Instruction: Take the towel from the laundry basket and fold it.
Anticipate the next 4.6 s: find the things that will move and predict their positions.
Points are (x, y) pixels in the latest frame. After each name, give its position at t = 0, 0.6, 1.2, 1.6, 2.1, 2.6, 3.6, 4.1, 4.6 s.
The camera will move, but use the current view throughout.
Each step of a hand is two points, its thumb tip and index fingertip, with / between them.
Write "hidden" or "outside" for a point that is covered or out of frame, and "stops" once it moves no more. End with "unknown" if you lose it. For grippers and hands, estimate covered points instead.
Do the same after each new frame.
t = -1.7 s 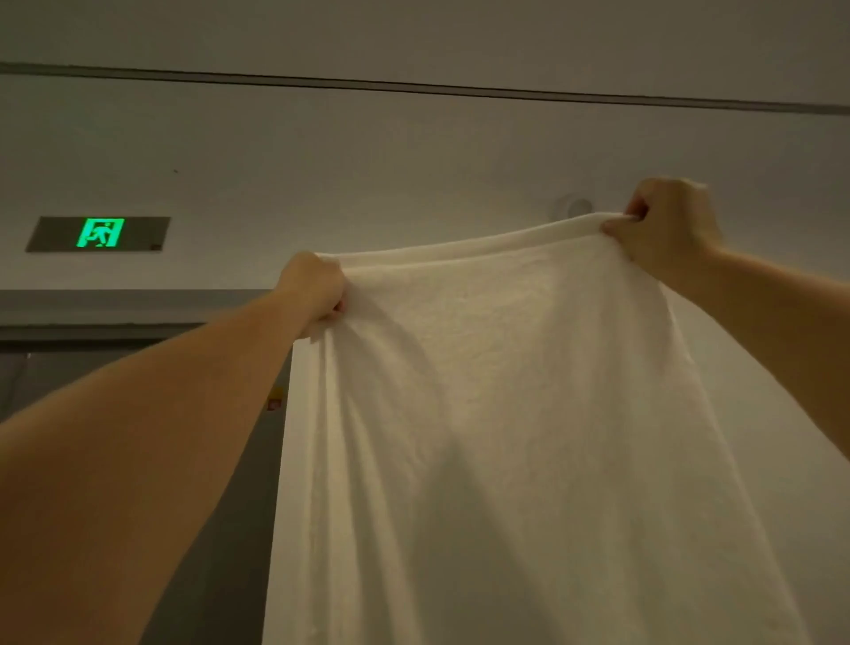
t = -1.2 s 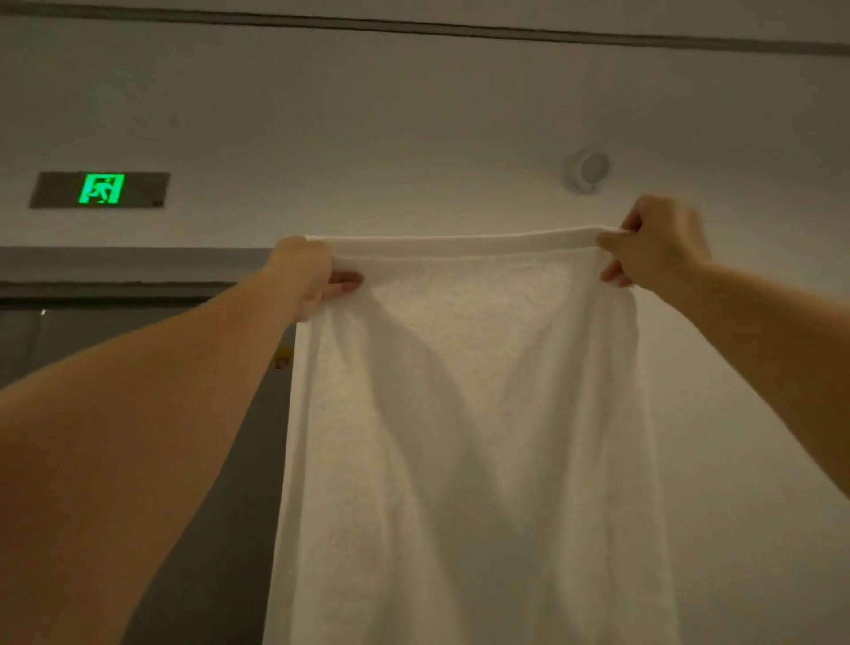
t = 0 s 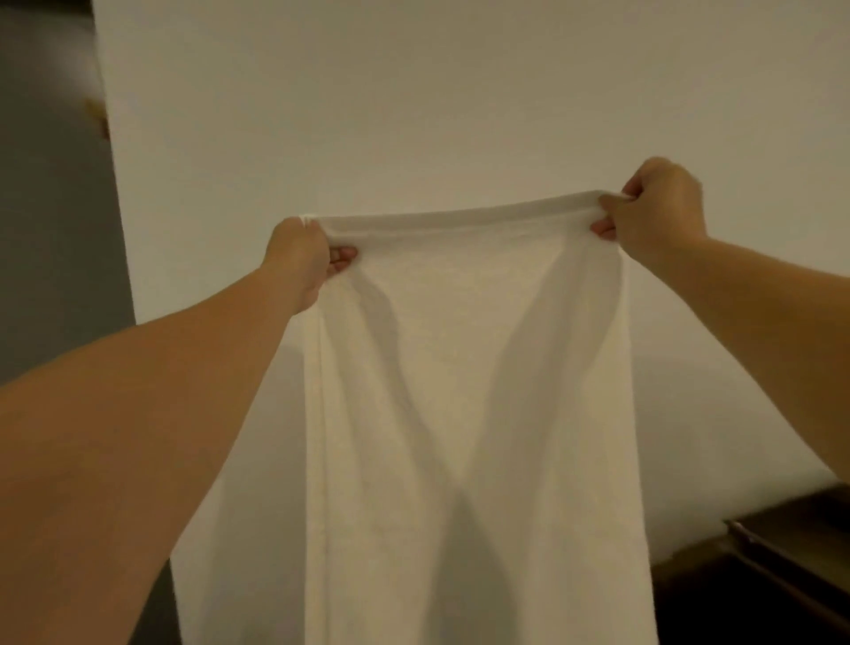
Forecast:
white towel: (471, 439) (448, 620) outside hidden outside outside outside outside outside
left hand: (316, 235)/(339, 227) (330, 414)/(349, 414) outside outside unknown
right hand: (615, 189)/(630, 188) (565, 402)/(579, 407) outside outside unknown

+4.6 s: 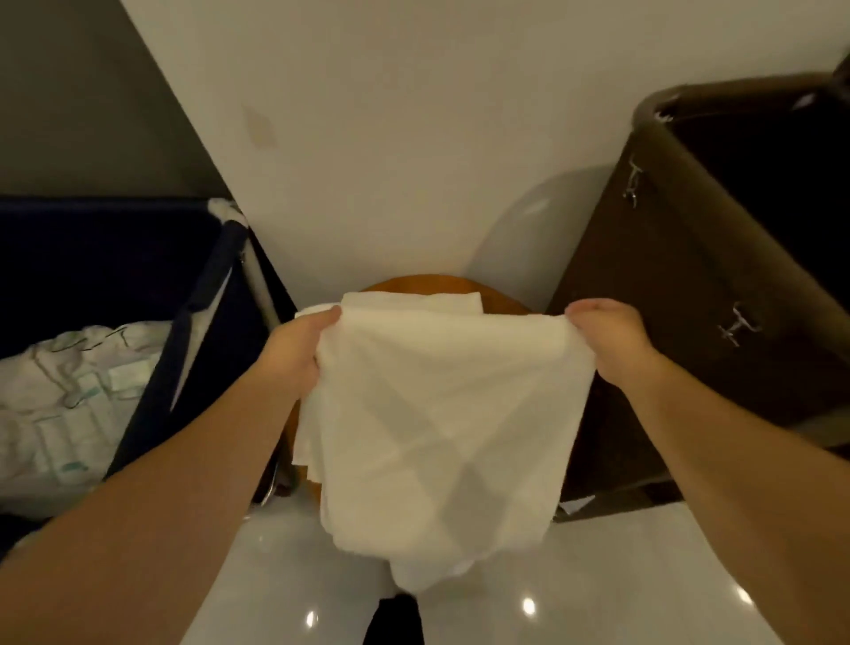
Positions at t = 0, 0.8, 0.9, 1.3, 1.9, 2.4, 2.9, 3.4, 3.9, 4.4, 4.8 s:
white towel: (449, 432) outside outside (185, 438) (236, 265) (356, 305) (361, 288) (380, 356) (395, 386) (403, 394) (404, 400)
stack of folded white towels: (309, 432) (309, 432) (309, 432) (309, 432) (309, 432) (309, 432) (309, 432) (309, 432) (309, 432) (309, 432) (417, 313)

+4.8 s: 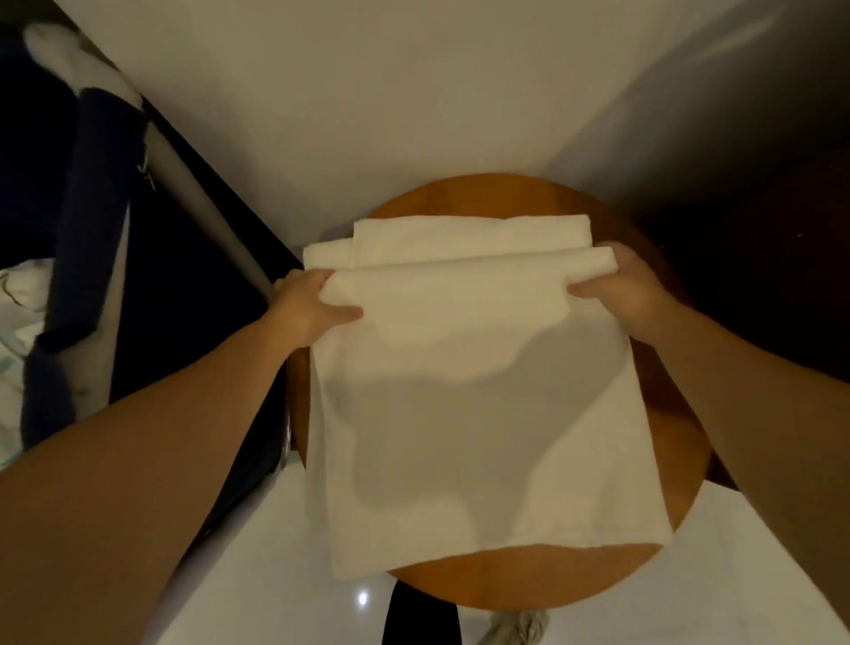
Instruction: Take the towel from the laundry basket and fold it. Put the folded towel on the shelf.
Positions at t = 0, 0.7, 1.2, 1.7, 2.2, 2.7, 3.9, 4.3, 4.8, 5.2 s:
white towel: (478, 406) (467, 352) (470, 362) (540, 493) outside hidden outside outside outside outside
stack of folded white towels: (465, 237) (452, 189) (473, 203) hidden hidden hidden hidden hidden outside outside
left hand: (368, 305)/(334, 276) (354, 281)/(306, 281) (380, 330)/(343, 303) (403, 438)/(336, 377) outside unknown
right hand: (565, 283)/(587, 249) (538, 279)/(568, 279) (553, 333)/(561, 310) (675, 444)/(696, 382) outside unknown

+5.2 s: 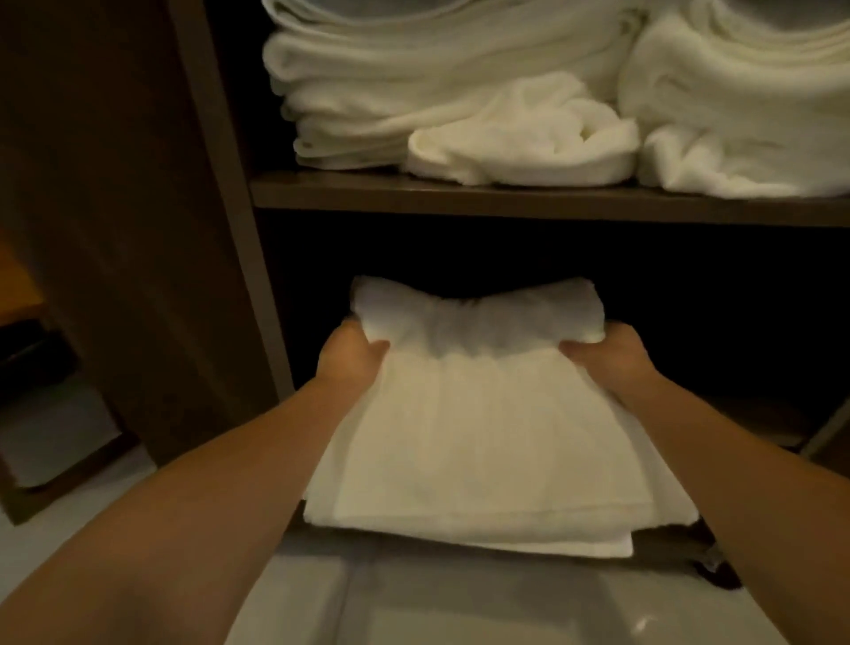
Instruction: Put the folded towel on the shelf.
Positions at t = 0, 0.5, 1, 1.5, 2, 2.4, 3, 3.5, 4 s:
white towel: (489, 419) (484, 423) (477, 408) (471, 410) (482, 405) (471, 370) (465, 351) (466, 310) hidden
stack of folded white towels: (558, 547) (321, 433) (328, 391) (322, 429) (326, 422) (471, 437) (467, 405) hidden hidden
left hand: (386, 340)/(365, 325) (473, 487)/(445, 393) (455, 396)/(453, 365) (435, 489)/(463, 428) (423, 447)/(465, 396) (442, 392)/(460, 343) (417, 381)/(443, 336) (398, 377)/(400, 353) unknown
right hand: (558, 338)/(576, 326) (544, 366)/(549, 343) (492, 384)/(493, 355) (489, 377)/(491, 352) (532, 513)/(509, 413) (506, 406)/(483, 344) (485, 399)/(481, 345) (456, 358)/(456, 356) unknown

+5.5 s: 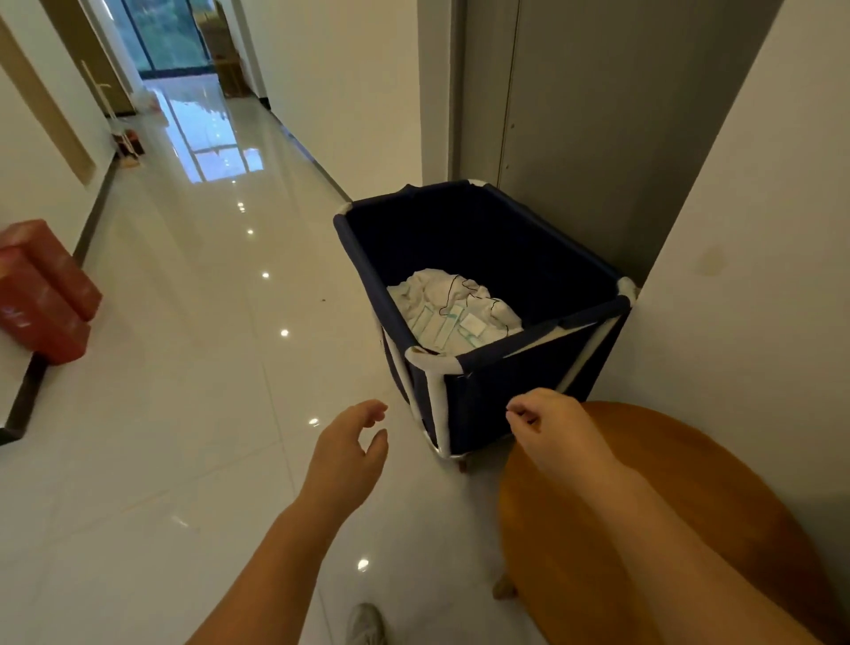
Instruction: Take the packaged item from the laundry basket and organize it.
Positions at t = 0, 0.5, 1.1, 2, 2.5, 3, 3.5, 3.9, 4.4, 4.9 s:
long white packet with teal edges: hidden hidden (479, 403) (479, 403) (479, 403) (476, 405) (473, 362) (438, 329) (430, 335) (432, 333)
long white packet with teal edges: hidden (463, 368) (463, 368) (463, 368) (463, 368) (463, 368) (463, 368) (463, 368) (464, 376) (462, 345)
left hand: (381, 431)/(385, 402) (336, 314)/(345, 298) (392, 247)/(401, 241) (424, 259)/(434, 259) (437, 303)/(446, 306) (448, 317)/(456, 326) (451, 316)/(452, 324) (445, 317)/(444, 320) (436, 325)/(441, 322) (437, 318)/(442, 321)
right hand: (510, 411)/(502, 402) (429, 321)/(429, 324) (454, 263)/(455, 266) (450, 296)/(454, 301) (468, 360)/(476, 368) (470, 390)/(483, 396) (463, 351)/(471, 354) (435, 317)/(437, 315) (454, 374)/(460, 380) (451, 347)/(450, 343)

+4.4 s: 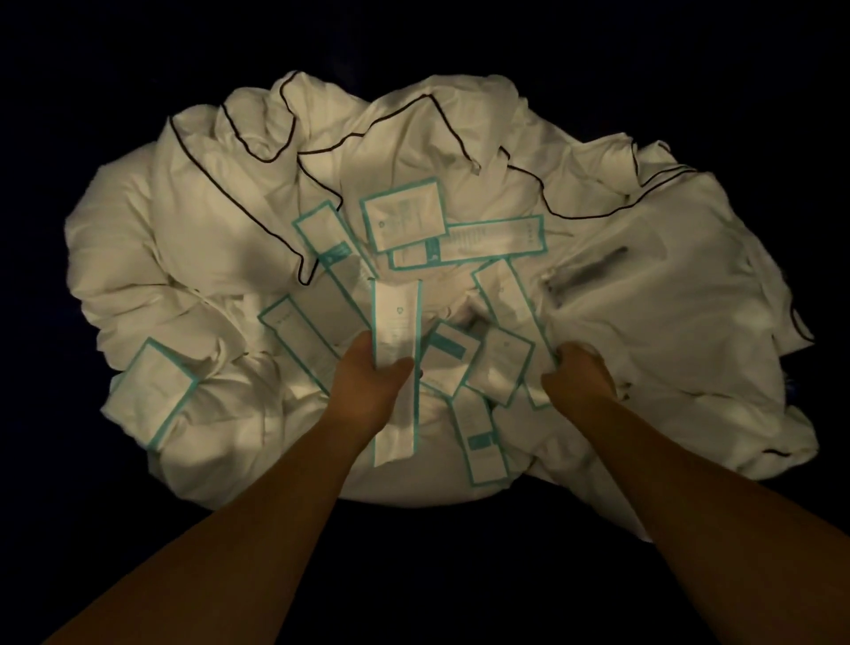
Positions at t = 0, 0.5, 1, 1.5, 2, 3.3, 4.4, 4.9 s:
long white packet with teal edges: (396, 371) (392, 364) (385, 433) hidden hidden hidden hidden hidden
long white packet with teal edges: (519, 330) (490, 313) (394, 369) (379, 351) (360, 371) hidden hidden hidden
long white packet with teal band: (479, 434) (479, 434) (479, 434) (479, 434) (470, 442) (269, 361) (265, 340) (294, 459)
long white packet with teal band: (301, 346) (301, 346) (301, 346) (301, 346) (301, 346) (301, 346) (314, 335) (273, 357)
left hand: (405, 362)/(402, 343) (393, 354)/(391, 329) (390, 347)/(375, 329) (380, 346)/(370, 326) (360, 368)/(349, 353) (278, 342)/(259, 325) (277, 337)/(272, 330) (281, 340)/(270, 331)
right hand: (552, 377)/(558, 364) (518, 369)/(522, 377) (433, 415)/(438, 418) (466, 395)/(460, 412) (481, 445)/(488, 441) (358, 391)/(363, 369) (297, 375)/(308, 342) (307, 355)/(320, 329)

